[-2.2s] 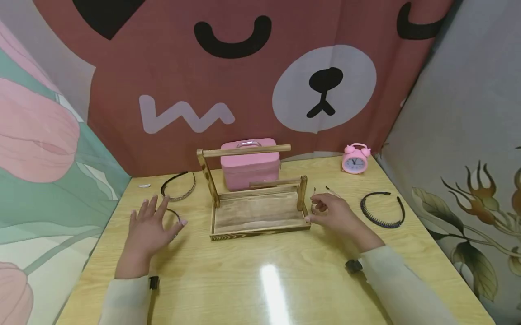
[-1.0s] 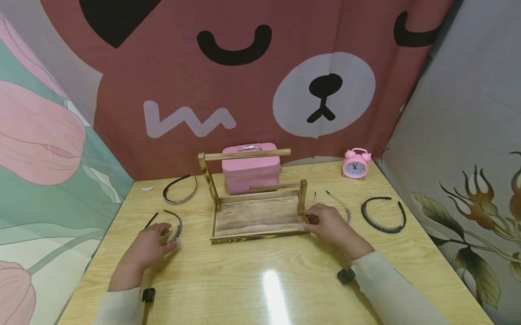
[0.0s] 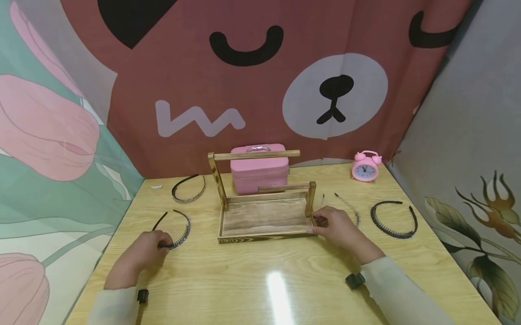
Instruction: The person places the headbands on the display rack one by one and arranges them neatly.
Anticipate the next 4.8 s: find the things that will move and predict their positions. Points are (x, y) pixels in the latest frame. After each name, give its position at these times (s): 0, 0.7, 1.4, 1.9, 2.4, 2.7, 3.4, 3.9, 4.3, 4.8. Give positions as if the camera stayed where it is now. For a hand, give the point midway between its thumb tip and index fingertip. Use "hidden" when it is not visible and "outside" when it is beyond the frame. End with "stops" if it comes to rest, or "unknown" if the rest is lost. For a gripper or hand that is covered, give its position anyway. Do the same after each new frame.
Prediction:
blue rhinestone headband: (175, 245) (168, 215) (176, 196) (176, 168) (201, 135) (212, 134) (224, 149) (228, 163) stops
left hand: (173, 249) (173, 225) (178, 194) (182, 175) (205, 141) (216, 139) (226, 153) (231, 166) (232, 166) (219, 174)

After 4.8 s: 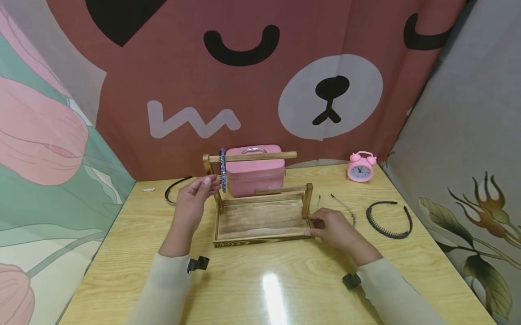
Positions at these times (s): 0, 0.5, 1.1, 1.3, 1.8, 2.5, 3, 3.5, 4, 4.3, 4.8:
silver rhinestone headband: (170, 201) (175, 204) (179, 204) (178, 205) (173, 211) (165, 197) (158, 185) (160, 163) (174, 149) (187, 145) (191, 148)
left hand: (214, 177) (170, 196) (177, 200) (175, 205) (171, 214) (167, 200) (161, 182) (163, 163) (178, 147) (191, 144) (194, 146)

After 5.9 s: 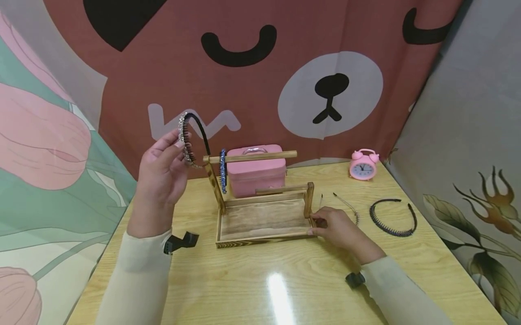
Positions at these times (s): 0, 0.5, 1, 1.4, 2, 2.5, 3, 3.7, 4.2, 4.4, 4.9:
silver rhinestone headband: (182, 132) (199, 149) (209, 165) stops
thin pink beaded headband: (356, 216) (356, 216) (356, 216) (356, 216) (356, 216) (356, 216) (356, 216) (356, 216) (356, 216) (340, 227) (336, 193)
left hand: (186, 132) (203, 148) (211, 162) (212, 165) (205, 177) (216, 217) (225, 228) unknown
right hand: (312, 224) (312, 224) (312, 225) (312, 224) (312, 224) (312, 224) (312, 224) (318, 221) (346, 234) (345, 235) (346, 205)

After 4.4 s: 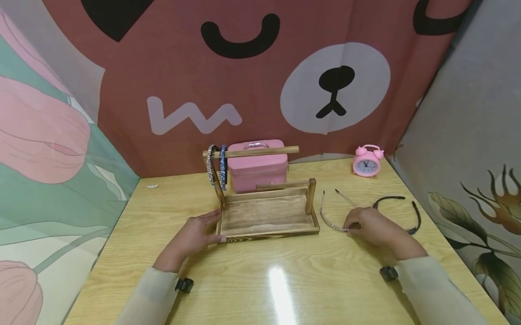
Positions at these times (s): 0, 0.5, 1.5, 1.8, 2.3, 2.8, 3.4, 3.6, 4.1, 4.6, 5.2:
thin pink beaded headband: (342, 229) (339, 193) (350, 172) (351, 160) (357, 135) (330, 127) (289, 134) (273, 141) (243, 156) (237, 159) (234, 160)
right hand: (347, 233) (348, 202) (351, 169) (353, 166) (359, 142) (334, 129) (291, 138) (274, 143) (246, 151) (237, 156) (233, 158)

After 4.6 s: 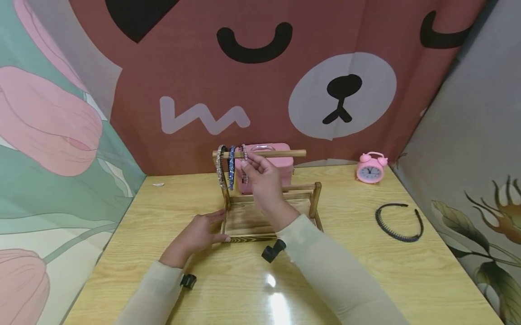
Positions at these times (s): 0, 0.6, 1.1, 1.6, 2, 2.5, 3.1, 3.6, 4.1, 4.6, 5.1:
dark navy toothed headband: (399, 237) (399, 237) (399, 237) (399, 237) (399, 237) (399, 237) (399, 236) (391, 228) (373, 184) (361, 158) (357, 150)
right hand: (245, 157) (241, 159) (244, 159) (283, 175) (339, 191) (390, 219) (402, 237) (396, 232) (379, 192) (367, 164) (361, 146)

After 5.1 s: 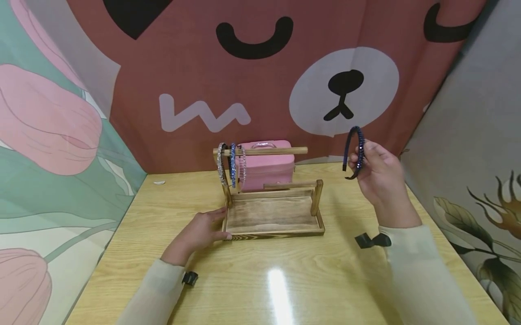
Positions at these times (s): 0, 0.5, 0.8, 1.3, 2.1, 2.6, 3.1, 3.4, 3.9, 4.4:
dark navy toothed headband: (361, 146) (357, 144) (349, 140) (315, 143) (267, 153) (253, 160) (250, 160) stops
right hand: (363, 143) (358, 145) (350, 142) (317, 142) (269, 153) (255, 161) (251, 163) (249, 163) (250, 164) (265, 164)

